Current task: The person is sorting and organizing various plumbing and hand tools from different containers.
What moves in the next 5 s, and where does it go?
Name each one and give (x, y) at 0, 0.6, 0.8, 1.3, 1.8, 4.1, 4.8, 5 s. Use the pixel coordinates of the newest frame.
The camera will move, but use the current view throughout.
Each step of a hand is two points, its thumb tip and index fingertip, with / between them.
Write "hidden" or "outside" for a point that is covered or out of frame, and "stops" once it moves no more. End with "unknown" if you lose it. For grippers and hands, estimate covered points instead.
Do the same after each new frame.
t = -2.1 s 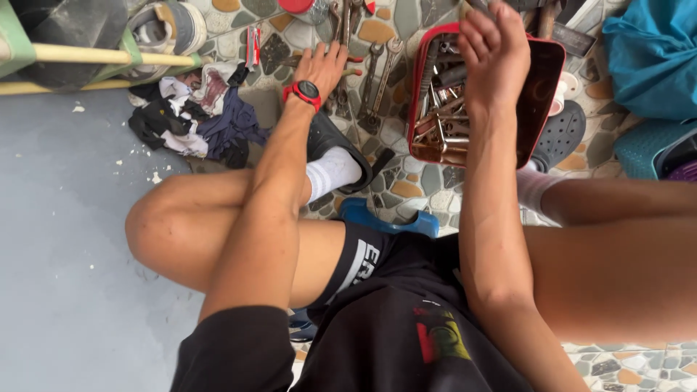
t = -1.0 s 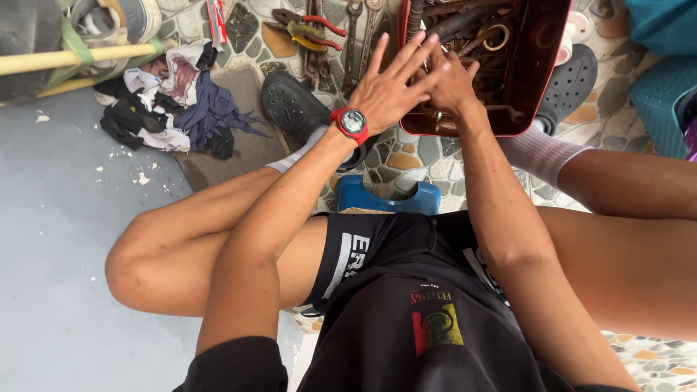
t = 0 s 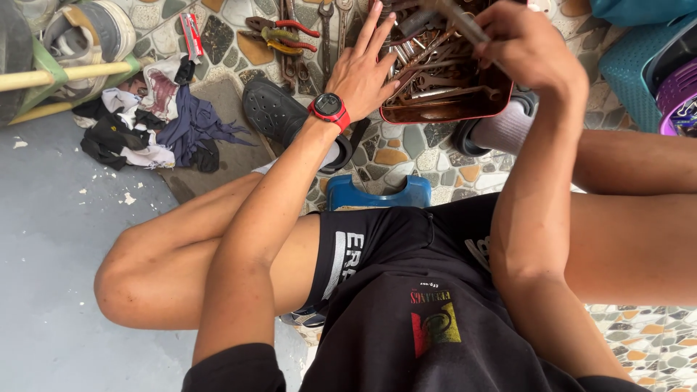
silver combination wrench: (460, 20) (330, 62) (305, 69) (326, 36) stops
left hand: (397, 82)/(395, 45) (281, 68)/(286, 32) (272, 68)/(283, 48) (274, 61)/(279, 42) (362, 32)/outside outside (437, 11)/outside (427, 19)/outside
right hand: (484, 52)/(475, 32) (330, 47)/(328, 37) (302, 82)/(302, 71) (326, 88)/(327, 65) (411, 21)/(404, 6) unknown

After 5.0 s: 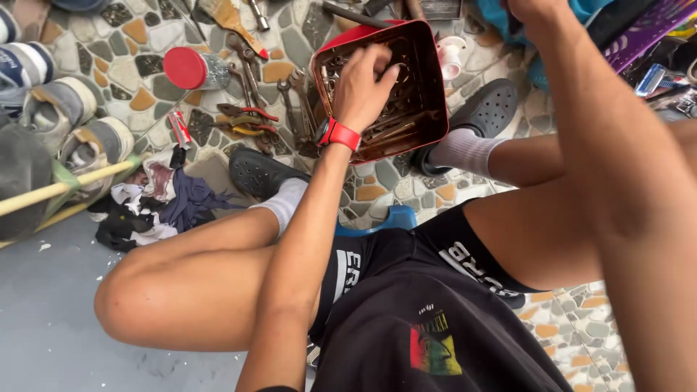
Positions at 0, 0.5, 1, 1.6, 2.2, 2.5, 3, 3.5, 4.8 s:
long rusty metal tool: (512, 17) (504, 35) (495, 30) (400, 38) stops
thick dark gray tube: (379, 66) (379, 66) (379, 66) (379, 66) (384, 78) (363, 68) (320, 48) (258, 18) (258, 18)
bunch of assorted metal hand tools: hidden hidden hidden hidden hidden hidden (374, 100) (374, 100) (386, 111)
left hand: (395, 71)/(384, 57) (390, 115)/(383, 97) (382, 117)/(382, 98) (380, 83)/(378, 69) (381, 118)/(376, 114) (341, 101)/(309, 71) (349, 111)/(330, 78) (341, 110)/(329, 81) (333, 116)/(325, 80)
right hand: outside (491, 71)/(511, 71) (479, 58)/(504, 54) (452, 60)/(453, 54) (378, 69)/(376, 63) unknown

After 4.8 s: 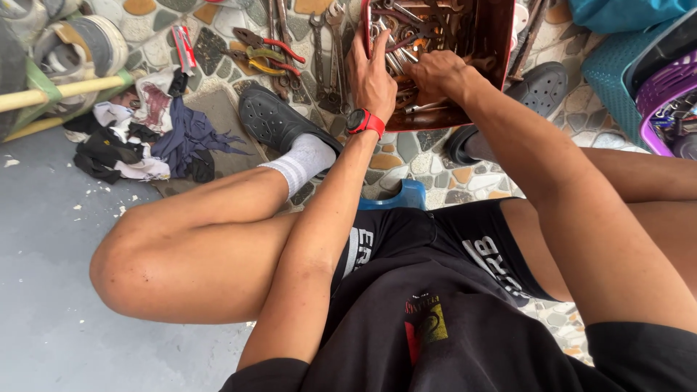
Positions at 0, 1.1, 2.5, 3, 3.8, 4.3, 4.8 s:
bunch of assorted metal hand tools: (436, 82) (458, 52) (436, 30) (422, 29) (413, 47) (435, 36) (412, 37)
rusty open-end wrench: hidden hidden hidden (321, 35) (327, 59) stops
gray-handled screwdriver: hidden hidden (416, 63) (394, 70) (398, 100) (406, 91) (399, 86)
left hand: (380, 74)/(385, 29) (442, 16)/outside unknown
right hand: (418, 94)/(415, 73) (454, 25)/(446, 15) (430, 17)/(428, 5) (419, 19)/(415, 3) (402, 37)/(398, 37) (420, 24)/(415, 19) (394, 37)/(387, 31)

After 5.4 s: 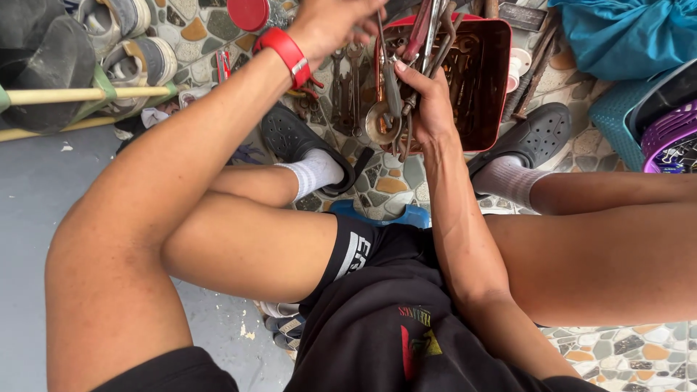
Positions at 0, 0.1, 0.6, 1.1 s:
bunch of assorted metal hand tools: (414, 68) (416, 65) (419, 65) (439, 68)
gray-handled screwdriver: (389, 72) (389, 58) (385, 56) hidden
left hand: (379, 1)/(379, 10) outside/(374, 3) (390, 27)/(388, 38) (359, 7)/(358, 2)
right hand: (401, 64)/(403, 51) (400, 64)/(402, 53) (404, 60)/(401, 50) (421, 59)/(422, 51)

